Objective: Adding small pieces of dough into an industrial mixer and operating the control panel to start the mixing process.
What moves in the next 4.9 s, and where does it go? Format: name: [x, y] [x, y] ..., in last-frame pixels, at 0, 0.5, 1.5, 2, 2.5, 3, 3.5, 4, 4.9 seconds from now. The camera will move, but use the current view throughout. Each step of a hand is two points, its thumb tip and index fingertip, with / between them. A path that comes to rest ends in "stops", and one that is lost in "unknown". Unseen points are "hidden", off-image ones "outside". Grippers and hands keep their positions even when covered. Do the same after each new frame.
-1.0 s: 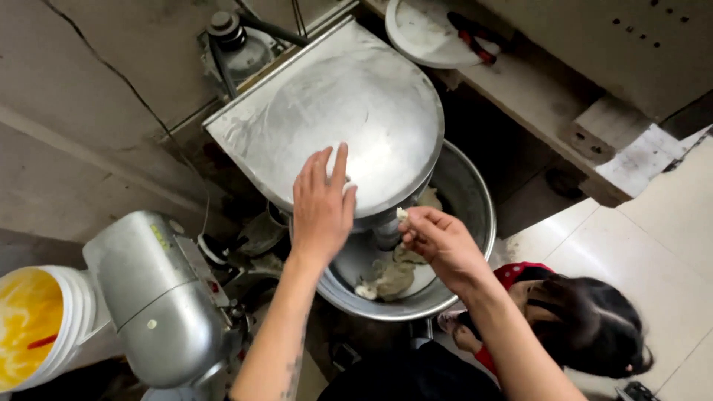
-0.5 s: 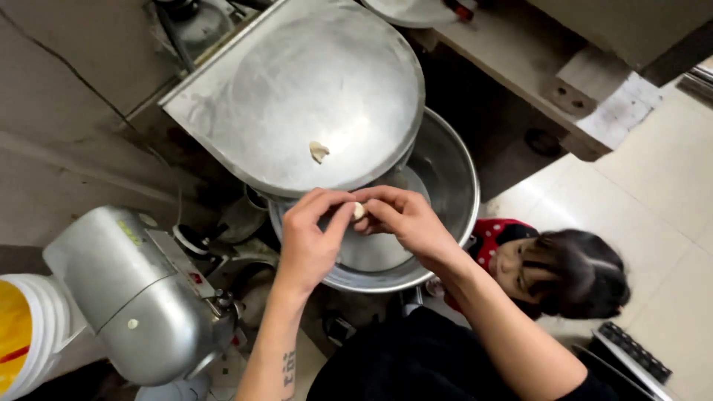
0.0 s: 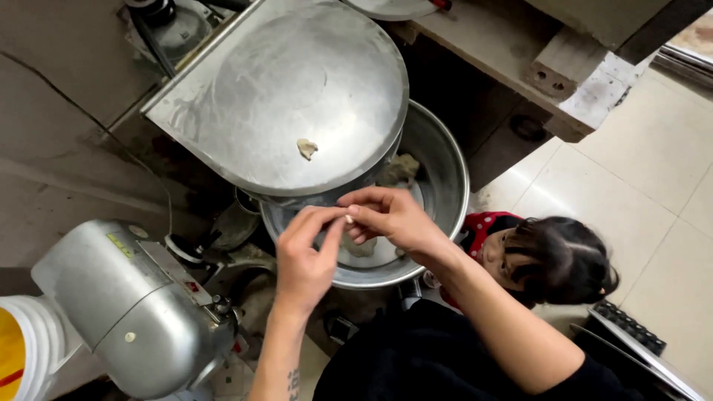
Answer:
small pinch of pale dough: [349, 218] [353, 222] [359, 217] [373, 209] [378, 216] [373, 213] [361, 217] [350, 222] [340, 217]
left hand: [344, 217]/[348, 211] [349, 221]/[352, 216] [357, 216]/[362, 211] [370, 211]/[374, 207] [373, 215]/[377, 213] [374, 212]/[370, 205] [357, 219]/[360, 217] [345, 221]/[345, 217] [334, 215]/[336, 216]
right hand: [348, 210]/[341, 206] [351, 219]/[348, 217] [361, 211]/[361, 208] [374, 206]/[373, 206] [376, 205]/[374, 210] [371, 199]/[366, 205] [363, 207]/[359, 214] [352, 211]/[349, 213] [345, 207]/[340, 213]

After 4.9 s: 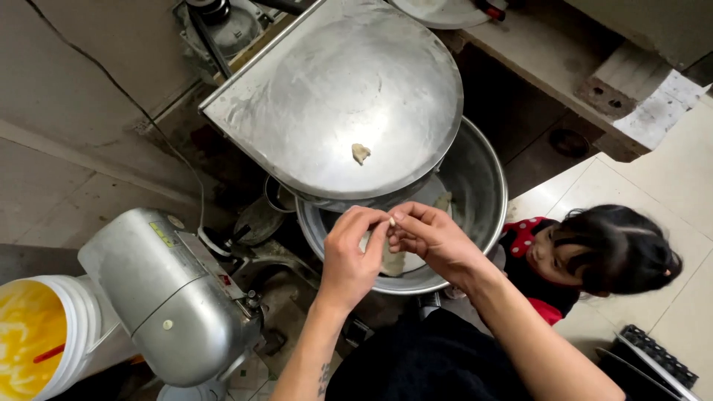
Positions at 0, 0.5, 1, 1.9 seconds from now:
small pinch of pale dough: [391, 222] [404, 223] [422, 226] [468, 229]
left hand: [389, 219]/[391, 221] [401, 224]/[402, 223] [422, 225]/[424, 227] [462, 227]/[465, 224]
right hand: [394, 212]/[388, 217] [403, 217]/[400, 212] [421, 218]/[416, 222] [476, 202]/[458, 208]

